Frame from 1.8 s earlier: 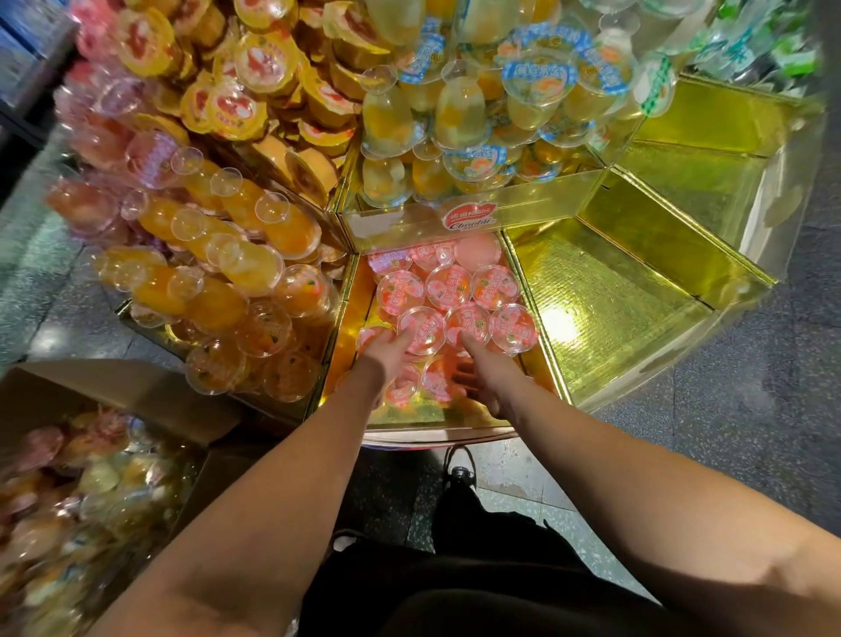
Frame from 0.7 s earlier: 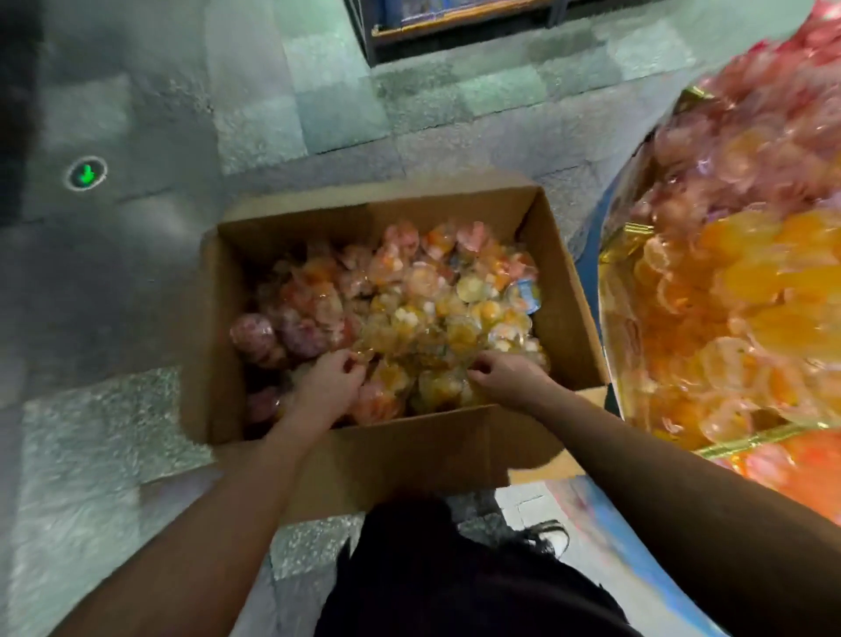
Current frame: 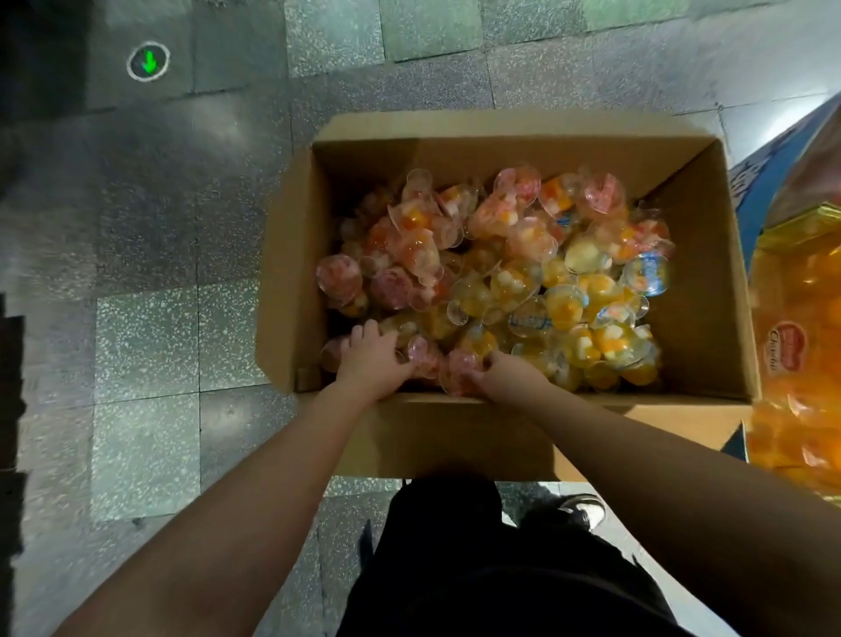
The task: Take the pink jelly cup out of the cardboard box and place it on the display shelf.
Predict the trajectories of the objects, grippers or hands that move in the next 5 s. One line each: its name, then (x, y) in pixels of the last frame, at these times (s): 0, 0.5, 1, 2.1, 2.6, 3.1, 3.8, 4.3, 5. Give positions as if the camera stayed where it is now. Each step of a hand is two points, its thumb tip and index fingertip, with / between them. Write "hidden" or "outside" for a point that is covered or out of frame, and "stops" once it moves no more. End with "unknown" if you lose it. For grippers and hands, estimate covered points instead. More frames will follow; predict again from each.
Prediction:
pink jelly cup: (420, 357) (432, 361) (539, 325) outside outside outside outside stops
pink jelly cup: (463, 372) (491, 372) (649, 375) outside outside outside stops
left hand: (419, 352)/(393, 336) (422, 338)/(406, 338) (529, 324)/(530, 332) outside outside outside outside (729, 377)/(746, 386) (385, 353)/(358, 341)
right hand: (463, 366)/(486, 367) (500, 368)/(509, 360) (654, 378)/(632, 375) outside outside outside outside outside/(831, 470) (454, 303)/(466, 287)

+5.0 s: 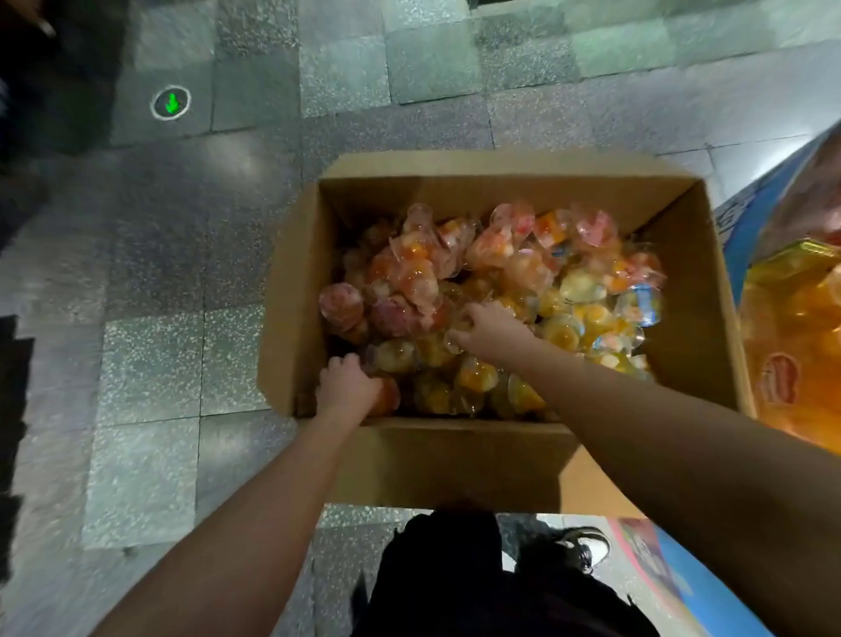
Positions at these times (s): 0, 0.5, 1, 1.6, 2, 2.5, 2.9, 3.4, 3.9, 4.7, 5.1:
pink jelly cup: (381, 394) (382, 394) (442, 362) outside outside outside outside stops
pink jelly cup: (417, 282) (420, 282) (523, 335) outside outside outside outside outside stops
left hand: (383, 378)/(357, 366) (390, 405)/(365, 367) (451, 381)/(438, 350) outside outside outside outside outside outside (465, 351)/(454, 343) (476, 263)/(464, 268)
right hand: (451, 330)/(463, 314) (413, 286)/(441, 274) (537, 357)/(538, 332) outside outside outside outside outside outside (600, 365)/(604, 354) (531, 277)/(559, 260)

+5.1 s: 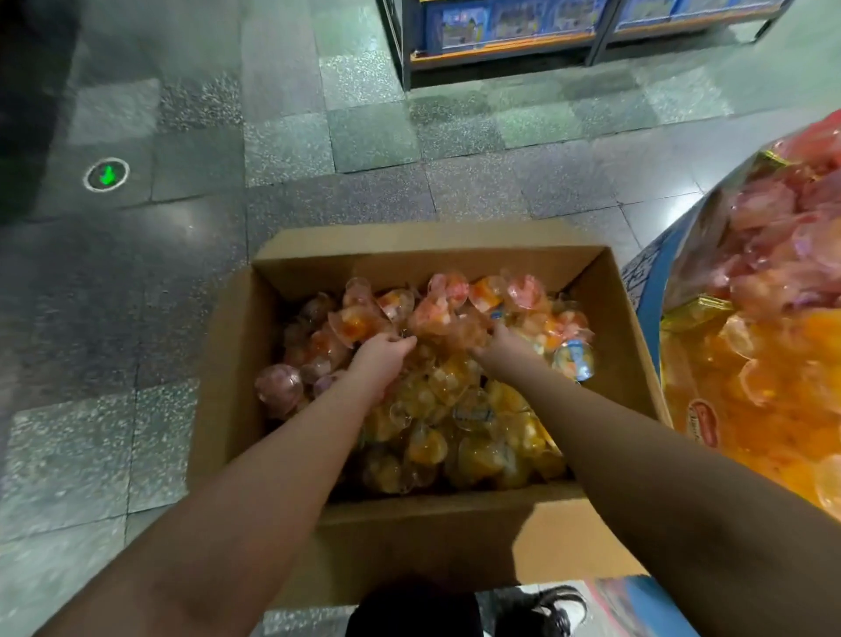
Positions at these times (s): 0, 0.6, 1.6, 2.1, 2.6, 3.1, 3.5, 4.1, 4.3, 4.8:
pink jelly cup: (431, 317) (437, 323) (773, 556) (805, 613) (743, 571) (729, 557) (734, 575) stops
pink jelly cup: (468, 328) (474, 334) outside outside outside outside outside stops
left hand: (412, 338)/(402, 341) (431, 323)/(430, 328) (832, 599)/(839, 610) outside outside outside/(824, 635) outside/(825, 632) (542, 439)/(533, 438) (485, 398)/(481, 393) (539, 344)/(539, 333)
right hand: (467, 345)/(493, 326) (470, 335)/(495, 324) outside outside outside outside outside (653, 484)/(654, 490) (591, 416)/(590, 411) (589, 351)/(588, 330)

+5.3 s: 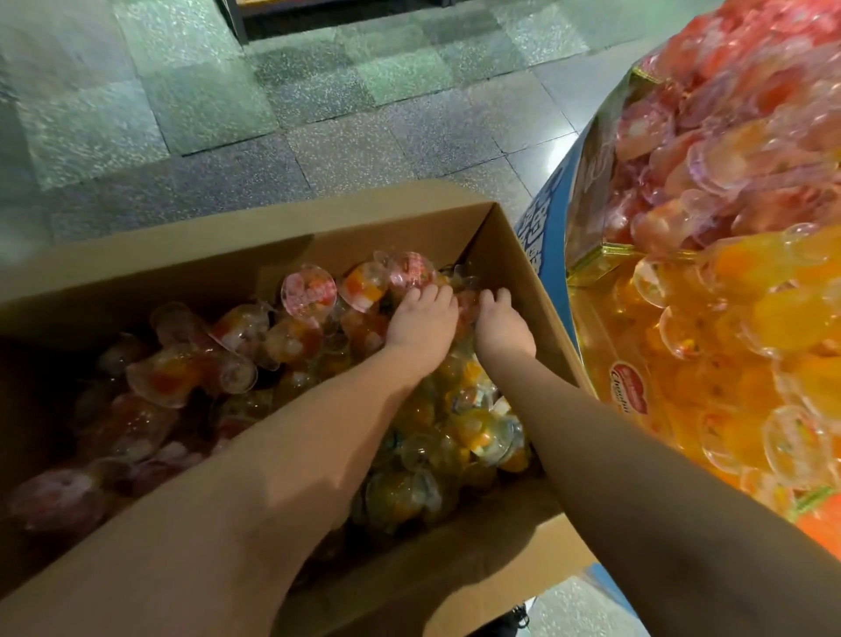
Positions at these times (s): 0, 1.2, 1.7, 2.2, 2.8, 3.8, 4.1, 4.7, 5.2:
pink jelly cup: (453, 309) (724, 462) outside outside outside outside stops
pink jelly cup: (478, 305) (840, 498) outside outside outside stops
left hand: (440, 315)/(454, 285) (708, 529)/(688, 416) outside outside outside outside outside (382, 402)/(379, 388) (313, 298)/(282, 290)
right hand: (498, 324)/(487, 296) outside/(801, 469) outside outside outside outside outside (524, 431)/(521, 431) (432, 302)/(441, 315)

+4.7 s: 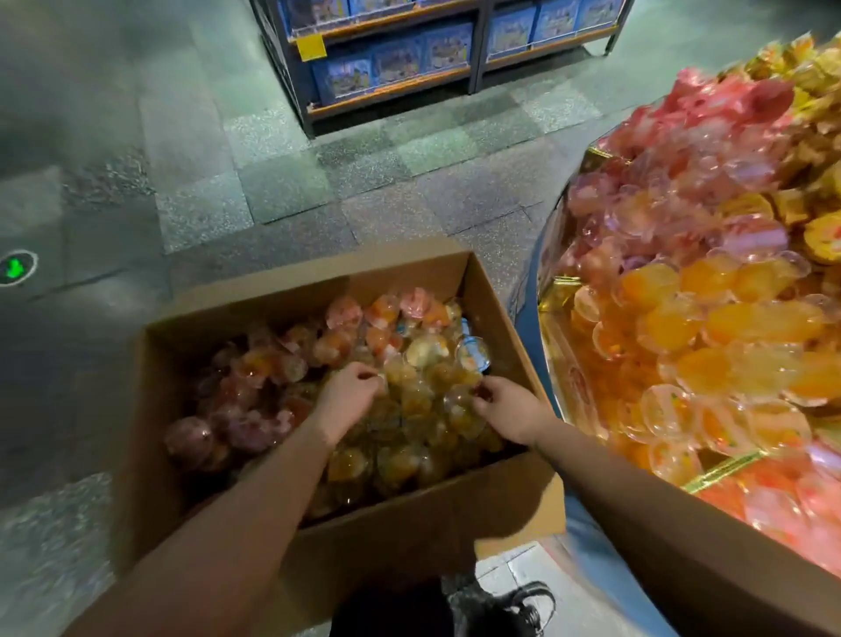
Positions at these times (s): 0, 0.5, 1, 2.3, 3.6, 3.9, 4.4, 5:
pink jelly cup: (344, 314) (341, 313) (356, 317) outside outside outside stops
pink jelly cup: (417, 303) (417, 303) (416, 302) outside outside outside hidden hidden
left hand: (379, 375)/(380, 370) (344, 317)/(326, 313) (345, 312)/(340, 317) outside/(817, 502) outside/(827, 456) outside/(828, 457) outside (441, 417)/(441, 421)
right hand: (470, 397)/(473, 401) (426, 320)/(435, 331) (415, 309)/(417, 318) outside outside outside outside (547, 436)/(546, 428)

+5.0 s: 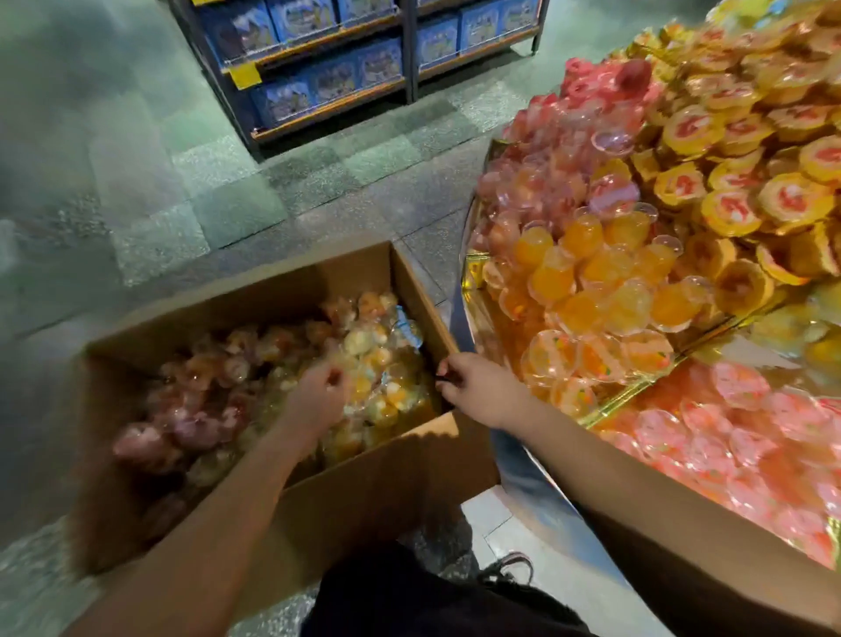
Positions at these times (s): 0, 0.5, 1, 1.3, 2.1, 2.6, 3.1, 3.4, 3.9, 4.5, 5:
pink jelly cup: (275, 345) (275, 345) (275, 345) (275, 345) (272, 336) (362, 344) (619, 387) (739, 450) (747, 438) (753, 431) (760, 435)
pink jelly cup: (373, 306) (373, 306) (373, 306) (370, 304) (349, 328) (438, 359) (683, 446) (803, 496) outside (827, 470) outside
left hand: (350, 382)/(350, 385) (298, 385)/(289, 378) (288, 377)/(279, 365) (267, 362)/(256, 340) (270, 338)/(260, 350) (375, 383)/(373, 354) (623, 435)/(627, 392) (749, 495)/(738, 453) (757, 451)/(720, 422) (751, 440)/(714, 418) (750, 432)/(708, 421)
right hand: (440, 384)/(442, 378) (381, 363)/(389, 364) (365, 316)/(380, 307) (357, 313)/(386, 295) (340, 337)/(360, 330) (449, 346)/(435, 344) (724, 411)/(653, 413) (783, 502)/(753, 478) (806, 483)/(761, 484) (801, 454)/(749, 460) (814, 465)/(759, 480)

